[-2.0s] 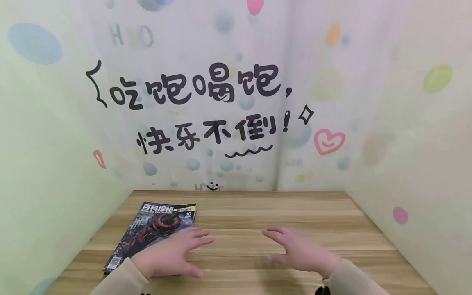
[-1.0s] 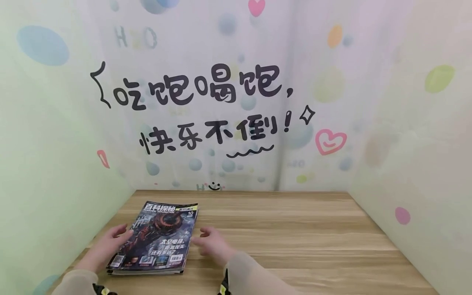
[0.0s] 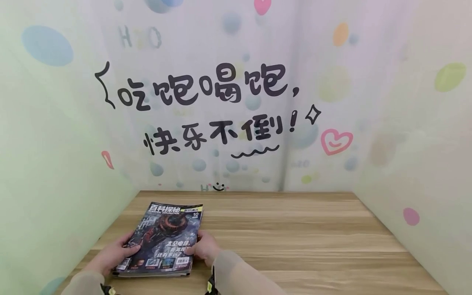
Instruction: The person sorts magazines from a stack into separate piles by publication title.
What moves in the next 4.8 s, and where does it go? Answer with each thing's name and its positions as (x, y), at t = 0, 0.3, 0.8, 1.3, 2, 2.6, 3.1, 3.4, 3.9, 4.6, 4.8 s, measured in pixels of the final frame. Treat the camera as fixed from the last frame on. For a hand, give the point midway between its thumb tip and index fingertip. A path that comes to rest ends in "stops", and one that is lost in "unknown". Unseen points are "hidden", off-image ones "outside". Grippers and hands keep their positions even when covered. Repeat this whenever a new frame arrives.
dark-covered science magazine: (163, 235) (167, 236) (185, 234) (202, 233) (229, 230) (248, 230) (256, 230) stops
stack of magazines: (162, 240) (166, 241) (184, 239) (201, 238) (229, 235) (247, 235) (255, 235) stops
left hand: (138, 238) (142, 240) (159, 238) (174, 238) (202, 235) (220, 233) (227, 233) stops
right hand: (188, 242) (194, 240) (212, 237) (228, 237) (255, 235) (273, 236) (281, 236) stops

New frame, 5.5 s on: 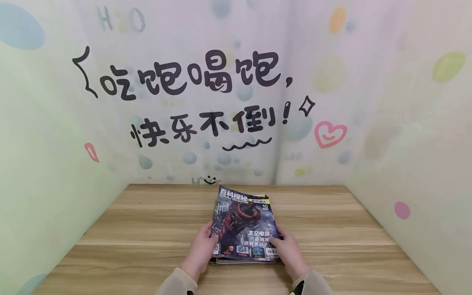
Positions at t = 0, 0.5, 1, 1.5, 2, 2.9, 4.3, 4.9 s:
dark-covered science magazine: (244, 223) (243, 221) (245, 225) (246, 223) (245, 222) (245, 226) (197, 212) (173, 219)
left hand: (215, 228) (214, 230) (217, 230) (216, 230) (214, 230) (214, 236) (166, 223) (141, 229)
right hand: (274, 231) (271, 229) (272, 232) (273, 231) (273, 229) (274, 236) (225, 217) (198, 223)

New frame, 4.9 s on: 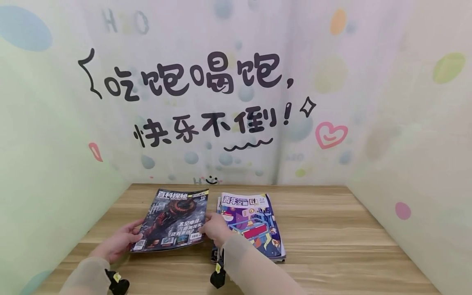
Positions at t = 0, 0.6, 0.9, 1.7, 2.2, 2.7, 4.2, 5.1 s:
left hand: (144, 228) (139, 229) (136, 231) (181, 222) (220, 235) (224, 236) stops
right hand: (200, 222) (195, 232) (193, 233) (208, 227) (238, 228) (266, 233) (276, 238) (277, 237)

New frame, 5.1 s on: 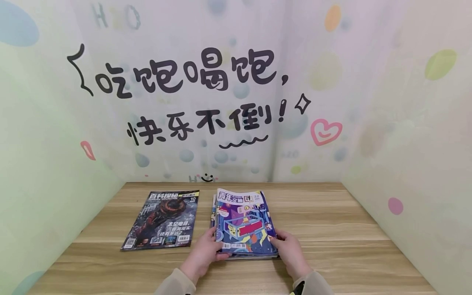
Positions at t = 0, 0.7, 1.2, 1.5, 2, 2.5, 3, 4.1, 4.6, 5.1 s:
purple cartoon-cover magazine: (245, 221) (245, 218) (244, 220) (244, 221) (244, 222) (252, 217) (284, 212) (306, 216) (310, 217) (311, 217)
left hand: (218, 235) (217, 234) (217, 235) (217, 234) (217, 236) (225, 232) (259, 224) (289, 228) unknown
right hand: (272, 234) (271, 229) (270, 234) (270, 235) (271, 235) (280, 231) (313, 227) (337, 228) (340, 231) (339, 220)

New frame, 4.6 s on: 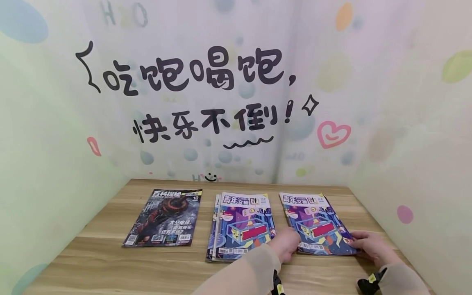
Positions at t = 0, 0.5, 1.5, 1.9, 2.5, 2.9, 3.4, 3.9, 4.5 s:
right hand: (345, 239) (345, 226) (280, 221) (274, 225) (273, 232) stops

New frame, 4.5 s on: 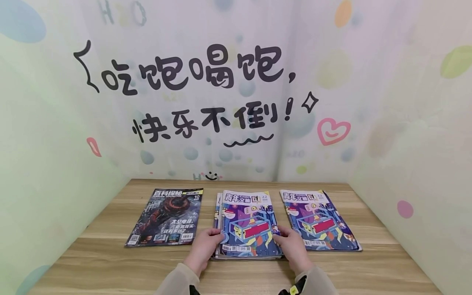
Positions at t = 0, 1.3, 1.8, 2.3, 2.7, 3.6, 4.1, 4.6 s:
purple cartoon-cover magazine: (249, 222) (248, 220) (248, 218) (249, 217) (248, 219) (248, 221) (249, 221) (266, 219)
left hand: (224, 233) (221, 232) (221, 231) (221, 231) (221, 232) (221, 234) (222, 233) (239, 231)
right hand: (275, 230) (276, 228) (277, 224) (280, 220) (276, 228) (276, 235) (277, 234) (295, 232)

